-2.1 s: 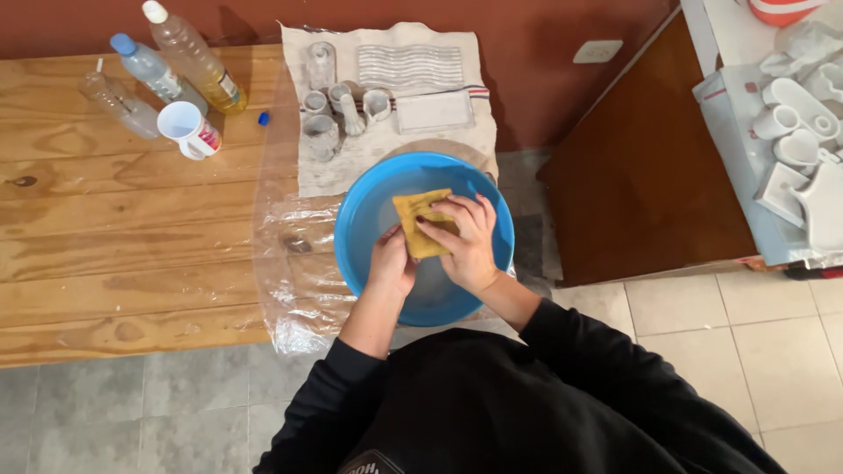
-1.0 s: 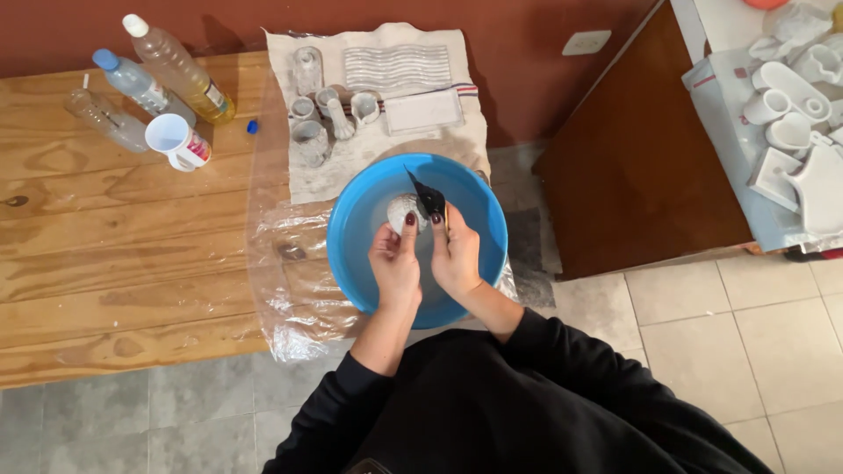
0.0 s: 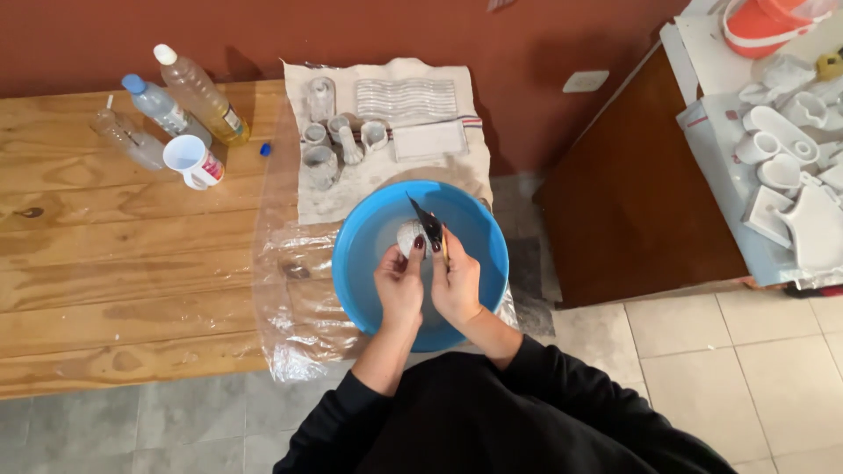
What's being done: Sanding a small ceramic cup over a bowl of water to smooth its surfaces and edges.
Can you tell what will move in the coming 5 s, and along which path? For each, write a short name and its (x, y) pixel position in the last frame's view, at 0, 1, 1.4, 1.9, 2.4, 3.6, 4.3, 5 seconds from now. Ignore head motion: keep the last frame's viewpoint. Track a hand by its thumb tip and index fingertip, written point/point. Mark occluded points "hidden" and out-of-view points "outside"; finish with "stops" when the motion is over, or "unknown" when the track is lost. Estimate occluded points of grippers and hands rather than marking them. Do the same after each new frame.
black and yellow sandpaper: (429, 225) (434, 232) (432, 230) (427, 233) (421, 238) (469, 230) (468, 225) (438, 238)
left hand: (417, 244)/(421, 244) (409, 242)/(414, 241) (408, 241)/(412, 238) (404, 240)/(409, 243) (399, 237)/(404, 238) (427, 254)/(416, 226) (400, 241)/(411, 236) (418, 245)/(422, 247)
right hand: (436, 247)/(437, 223) (441, 250)/(440, 228) (440, 249)/(439, 228) (438, 254)/(438, 231) (435, 261)/(432, 232) (485, 233)/(475, 229) (482, 238)/(483, 234) (444, 253)/(441, 223)

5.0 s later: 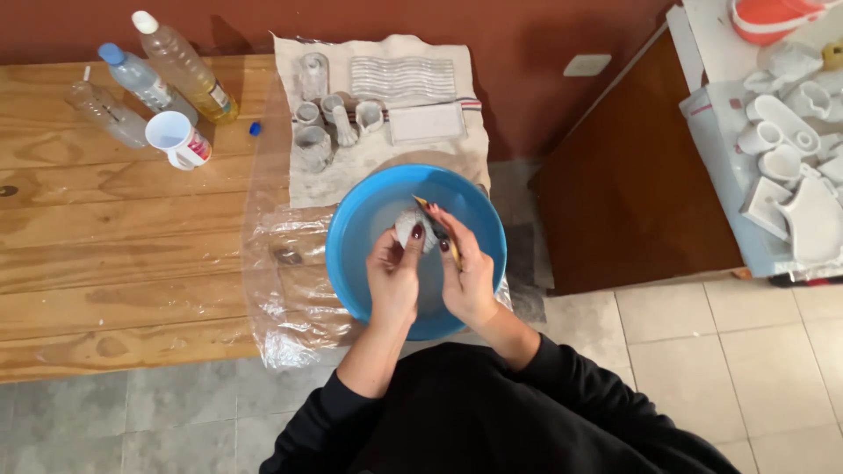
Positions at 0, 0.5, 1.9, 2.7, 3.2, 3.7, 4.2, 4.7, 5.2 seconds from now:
left hand: (417, 233)/(421, 235) (433, 257)/(429, 232) (423, 239)/(429, 231) (413, 232)/(422, 226) (420, 241)/(430, 229) (411, 236)/(424, 229) (424, 240)/(424, 232) (413, 237)/(421, 230) (397, 232)/(410, 226)
right hand: (444, 242)/(442, 211) (448, 230)/(442, 206) (455, 230)/(450, 223) (460, 234)/(454, 230) (459, 229)/(453, 226) (456, 232)/(453, 228) (454, 229)/(447, 226) stops

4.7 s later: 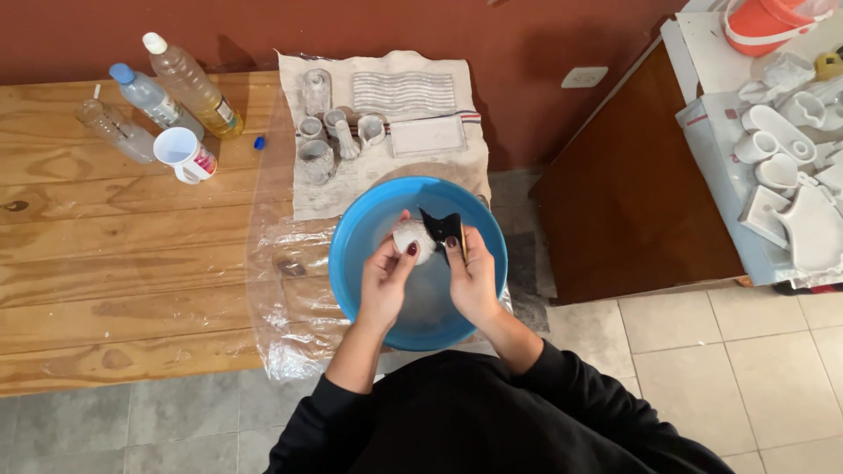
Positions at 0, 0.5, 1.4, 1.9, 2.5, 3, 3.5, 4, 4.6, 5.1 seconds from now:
black and yellow sandpaper: (444, 232) (439, 237) (444, 235) (446, 234) (449, 241) (436, 250) (444, 252) (449, 242) (447, 248) (442, 251)
left hand: (413, 247)/(421, 240) (397, 242)/(410, 236) (420, 251)/(425, 241) (413, 242)/(424, 238) (426, 248)/(425, 238) (401, 237)/(410, 231) (406, 240)/(417, 217) (398, 232)/(425, 221) (388, 228)/(414, 245) (389, 228)/(417, 243)
right hand: (450, 239)/(444, 235) (447, 240)/(441, 232) (452, 241)/(444, 235) (452, 239)/(447, 234) (454, 242)/(449, 242) (447, 265)/(443, 256) (446, 272)/(440, 257) (454, 258)/(447, 242) (440, 269)/(423, 251) (440, 267)/(420, 253)

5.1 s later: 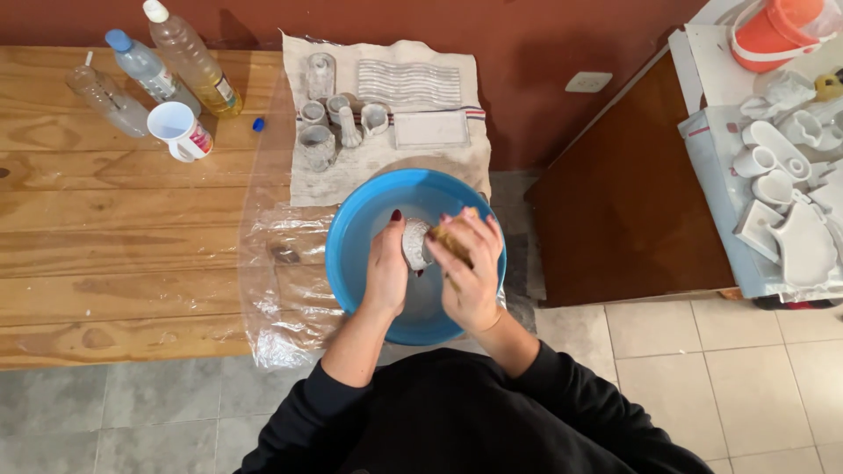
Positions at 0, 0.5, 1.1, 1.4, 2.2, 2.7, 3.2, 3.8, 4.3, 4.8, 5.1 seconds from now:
small white ceramic cup: (418, 245) (413, 246) (410, 245) (412, 246) (416, 244) (410, 240) (409, 242) (412, 246) (412, 245) (398, 231) (408, 236)
black and yellow sandpaper: (449, 241) (447, 234) (444, 230) (443, 230) (477, 234) (435, 232) (441, 236) (435, 234) (435, 235) (459, 232) (440, 246)
left hand: (394, 216)/(422, 233) (392, 214)/(420, 233) (391, 212)/(418, 227) (395, 213)/(418, 231) (398, 221)/(427, 231) (390, 208)/(421, 228) (393, 210)/(416, 235) (395, 212)/(421, 236) (396, 213)/(421, 236) (382, 211)/(404, 214) (381, 209)/(411, 230)
right hand: (445, 257)/(427, 242) (434, 257)/(419, 246) (430, 262)/(415, 248) (440, 256)/(418, 243) (464, 226)/(451, 201) (430, 256)/(412, 239) (435, 261)/(414, 243) (443, 254)/(415, 238) (443, 256)/(418, 239) (459, 234)/(448, 218) (431, 249)/(418, 226)

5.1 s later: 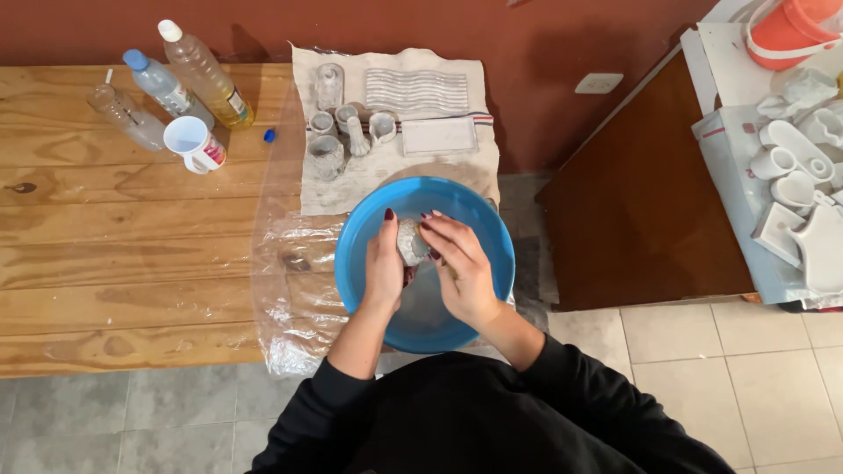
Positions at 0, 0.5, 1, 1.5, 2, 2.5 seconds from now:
black and yellow sandpaper: (444, 250) (432, 233) stops
left hand: (386, 214)/(416, 234) (398, 219)/(422, 239) stops
right hand: (435, 254)/(421, 231) (436, 263)/(409, 245) (447, 257)/(422, 239) (437, 268)/(415, 251) (448, 255)/(423, 238) (441, 270)/(413, 253)

